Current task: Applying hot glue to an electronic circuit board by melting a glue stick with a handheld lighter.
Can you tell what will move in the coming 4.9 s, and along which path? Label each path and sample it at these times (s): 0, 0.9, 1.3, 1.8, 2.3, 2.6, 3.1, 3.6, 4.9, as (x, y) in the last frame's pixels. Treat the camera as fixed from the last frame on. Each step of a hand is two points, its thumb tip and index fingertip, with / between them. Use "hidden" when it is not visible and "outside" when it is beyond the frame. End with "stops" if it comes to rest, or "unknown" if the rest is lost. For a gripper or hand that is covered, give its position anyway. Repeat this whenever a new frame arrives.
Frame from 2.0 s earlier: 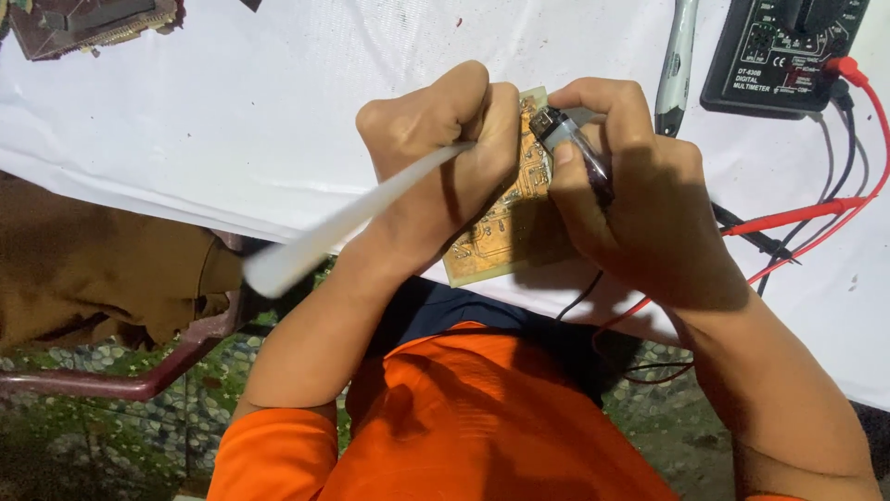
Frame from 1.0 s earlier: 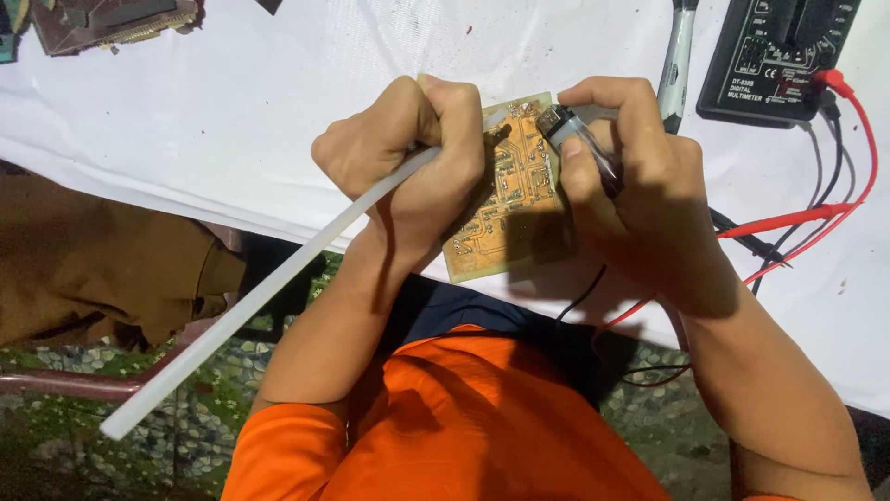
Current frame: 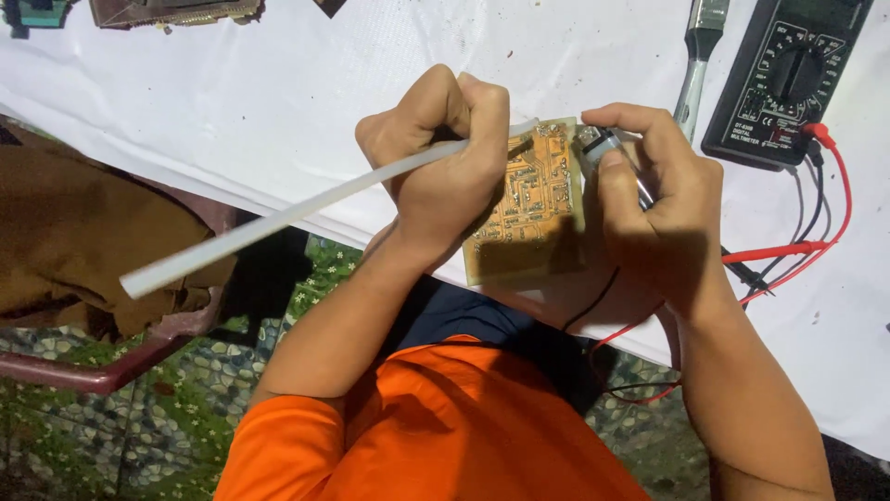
translucent white glue stick: (360, 182) (310, 234) (287, 305) (273, 340) (369, 375) (417, 447) (394, 434) (818, 227) outside
disposable lighter: (619, 164) (641, 150) (744, 205) (672, 336) (566, 396) (551, 406) (539, 384) (855, 382) outside
left hand: (473, 75)/(447, 153) (428, 164)/(417, 221) (414, 229)/(386, 291) (413, 262)/(388, 324) (507, 302)/(476, 339) (529, 357)/(535, 375) (500, 395)/(530, 281) (499, 394)/(480, 396) (483, 395)/(448, 395)
right hand: (619, 160)/(591, 124) (644, 154)/(628, 103) (719, 219)/(745, 151) (644, 343)/(685, 284) (546, 392)/(575, 349) (526, 398)/(565, 367) (508, 373)/(517, 330) (832, 338)/(846, 337) (889, 383)/(861, 374)

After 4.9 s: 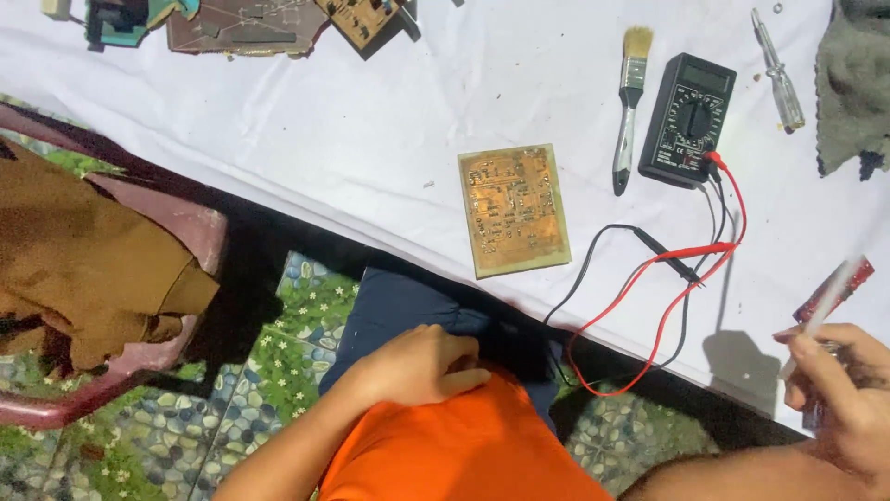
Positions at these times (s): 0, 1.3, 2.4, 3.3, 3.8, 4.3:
translucent white glue stick: (829, 301) (617, 116) (587, 99) (565, 78) (546, 89) (543, 87)
disposable lighter: (815, 397) (539, 176) (517, 185) (519, 183) stops
left hand: (485, 375)/(453, 379) (493, 280)/(444, 213) (502, 262)/(462, 196) stops
right hand: (800, 340)/(781, 340) (492, 166)/(493, 153) (478, 163)/(502, 174) (489, 166)/(510, 178) (484, 155)/(510, 177) (486, 153)/(517, 180)

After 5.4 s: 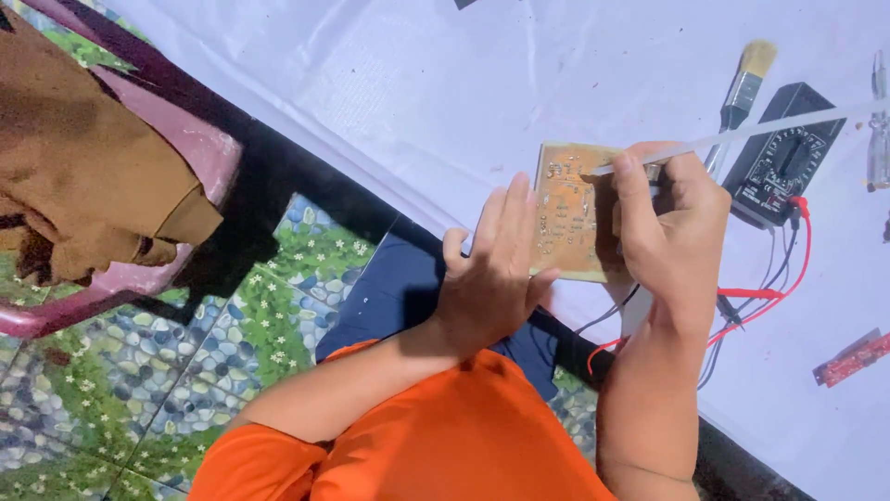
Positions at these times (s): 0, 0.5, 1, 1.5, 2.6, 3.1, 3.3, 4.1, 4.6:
translucent white glue stick: (737, 134) (732, 185) (765, 220) (606, 267) (443, 303) (449, 269) (453, 255) (459, 227) (466, 220)
disposable lighter: (658, 189) (659, 206) (701, 224) (644, 259) (593, 352) (649, 319) (644, 322) (706, 312) (697, 283)
left hand: (563, 275)/(537, 192) (564, 277)/(535, 191) (569, 292)/(534, 199) (573, 313)/(562, 275) (507, 261)/(521, 295) (494, 222)/(504, 276) (493, 206)/(507, 251) (498, 184)/(511, 225) (498, 177)/(523, 215)
right hand: (627, 159)/(623, 166) (621, 175)/(608, 166) (664, 184)/(654, 177) (646, 229)/(637, 193) (562, 299)/(545, 308) (651, 313)/(675, 266) (668, 297)/(648, 273) (707, 288)/(716, 275) (685, 262)/(677, 234)

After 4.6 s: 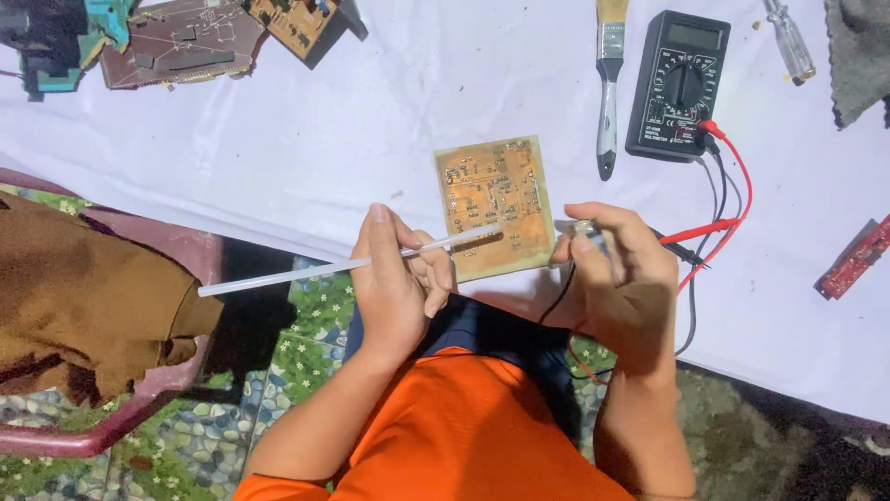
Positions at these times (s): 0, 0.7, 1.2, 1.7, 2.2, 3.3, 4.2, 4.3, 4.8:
translucent white glue stick: (357, 262) (361, 239) (381, 222) (407, 195) (423, 169) (430, 157) (432, 157) (434, 155) (455, 154)
disposable lighter: (598, 250) (580, 210) (581, 215) (590, 210) (585, 210) (588, 202) (601, 192) (607, 186) (622, 177)
left hand: (374, 214)/(413, 238) (380, 184)/(423, 212) (413, 172)/(447, 201) (444, 145)/(472, 188) (468, 130)/(497, 173) (482, 119)/(496, 165) (486, 121)/(496, 169) (491, 121)/(498, 169) (503, 119)/(511, 166)
right hand: (579, 234)/(568, 209) (576, 208)/(559, 185) (576, 213)/(569, 190) (576, 218)/(574, 195) (580, 213)/(578, 197) (576, 197)/(577, 192) (598, 193)/(605, 147) (607, 187)/(617, 139) (627, 186)/(638, 137)

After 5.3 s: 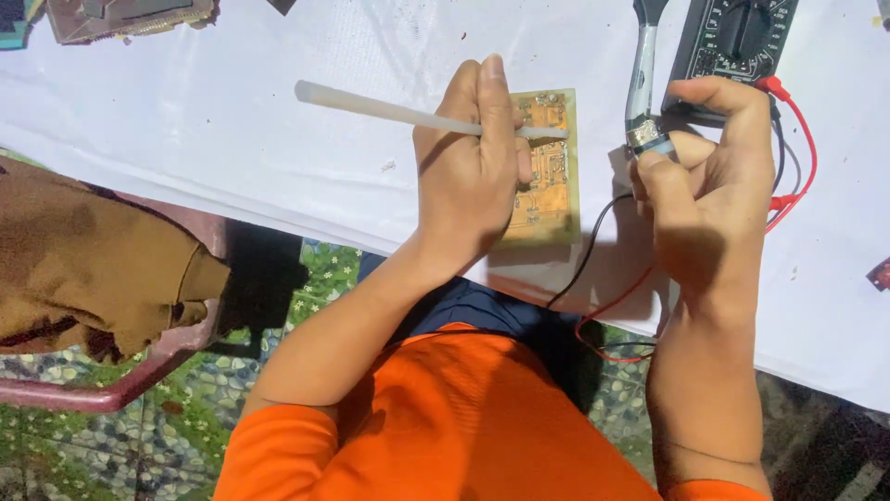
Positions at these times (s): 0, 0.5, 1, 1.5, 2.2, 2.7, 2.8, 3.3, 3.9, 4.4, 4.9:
translucent white glue stick: (442, 122) (440, 137) (413, 145) (405, 143) (391, 145) (394, 153) (389, 151) stops
disposable lighter: (654, 150) (650, 154) (603, 187) (602, 187) (615, 146) (585, 130) (585, 132) (584, 141) stops
orange copper circuit board with pale green edge: (528, 170) (524, 170) (519, 169) (520, 166) (509, 166) stops
left hand: (496, 75)/(510, 126) (490, 76)/(498, 126) (466, 79)/(487, 123) (455, 75)/(479, 123) (439, 81)/(470, 126) (441, 85)/(469, 132) (439, 84)/(468, 130) (439, 83)/(468, 128) (438, 79)/(467, 127) (436, 76)/(465, 128) (445, 80)/(475, 135)
right hand: (661, 163)/(683, 99) (653, 163)/(674, 101) (568, 188)/(589, 148) (565, 190)/(585, 156) (584, 154)/(579, 117) (567, 133)/(558, 99) (571, 135)/(562, 104) (574, 143)/(583, 121) stops

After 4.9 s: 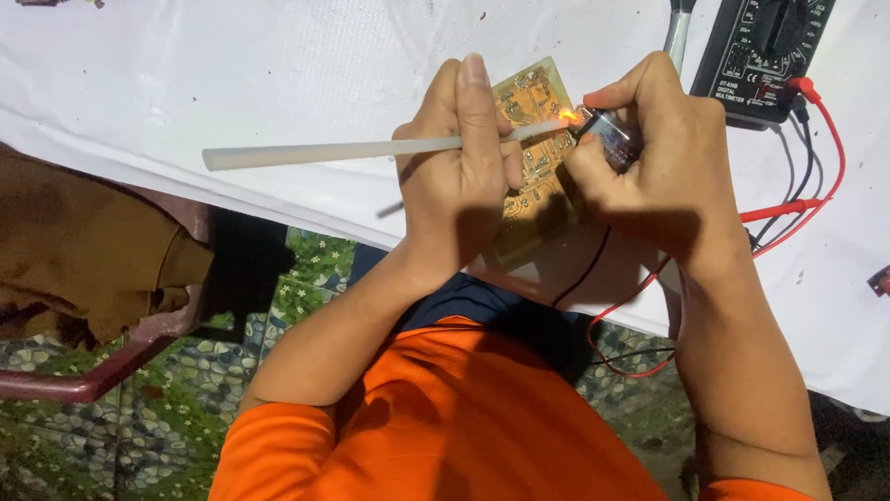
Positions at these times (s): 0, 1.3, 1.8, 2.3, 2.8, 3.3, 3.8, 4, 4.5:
translucent white glue stick: (403, 146) (463, 192) (444, 233) (330, 256) (358, 286) (385, 283) (376, 247) (401, 251) (408, 251)
disposable lighter: (610, 139) (660, 154) (679, 139) (833, 116) (853, 208) (845, 220) stops
orange copper circuit board with pale green edge: (527, 164) (529, 162) (532, 177) (523, 184) stops
left hand: (476, 71)/(501, 132) (520, 116)/(517, 171) (507, 150)/(519, 204) (388, 175)/(430, 229) (433, 220)/(462, 256) (398, 217)/(436, 216) (361, 179)/(411, 185) (399, 183)/(443, 192) (411, 170)/(451, 188)
right hand: (596, 146)/(607, 115) (653, 165)/(667, 72) (671, 151)/(693, 56) (801, 128)/(855, 65) (827, 216)/(865, 175) (594, 228)/(621, 169) (539, 213)/(575, 150) (535, 213)/(568, 161) (537, 216)/(566, 193)

